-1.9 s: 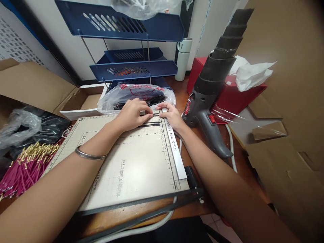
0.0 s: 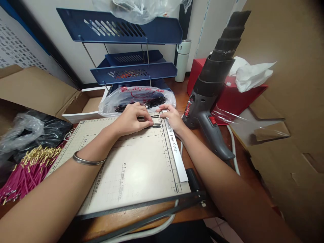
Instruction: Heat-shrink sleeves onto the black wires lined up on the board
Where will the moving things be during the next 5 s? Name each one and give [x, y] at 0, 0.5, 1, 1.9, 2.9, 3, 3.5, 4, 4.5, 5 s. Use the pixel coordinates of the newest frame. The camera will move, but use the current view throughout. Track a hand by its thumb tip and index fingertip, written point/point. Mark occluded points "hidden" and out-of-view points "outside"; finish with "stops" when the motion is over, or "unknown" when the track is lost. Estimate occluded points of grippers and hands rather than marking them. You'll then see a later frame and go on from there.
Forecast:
black wire with sleeve: [153, 124] [153, 120] stops
left hand: [153, 123]/[151, 125] [152, 119]/[150, 121] [152, 118]/[150, 120] [153, 118]/[150, 120] [153, 118]/[150, 120] [153, 118]/[149, 120] [151, 114]/[148, 117] [153, 115]/[152, 117] stops

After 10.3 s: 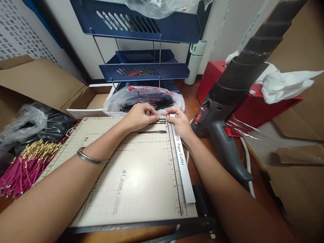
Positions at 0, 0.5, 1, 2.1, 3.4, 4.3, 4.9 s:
black wire with sleeve: [153, 132] [153, 132] [157, 132] [160, 127] stops
left hand: [160, 117]/[157, 119] [160, 117]/[158, 118] [159, 128]/[157, 130] [159, 126]/[157, 129] stops
right hand: [166, 118]/[167, 112] [166, 118]/[167, 112] [168, 122]/[170, 110] [167, 126]/[170, 111] stops

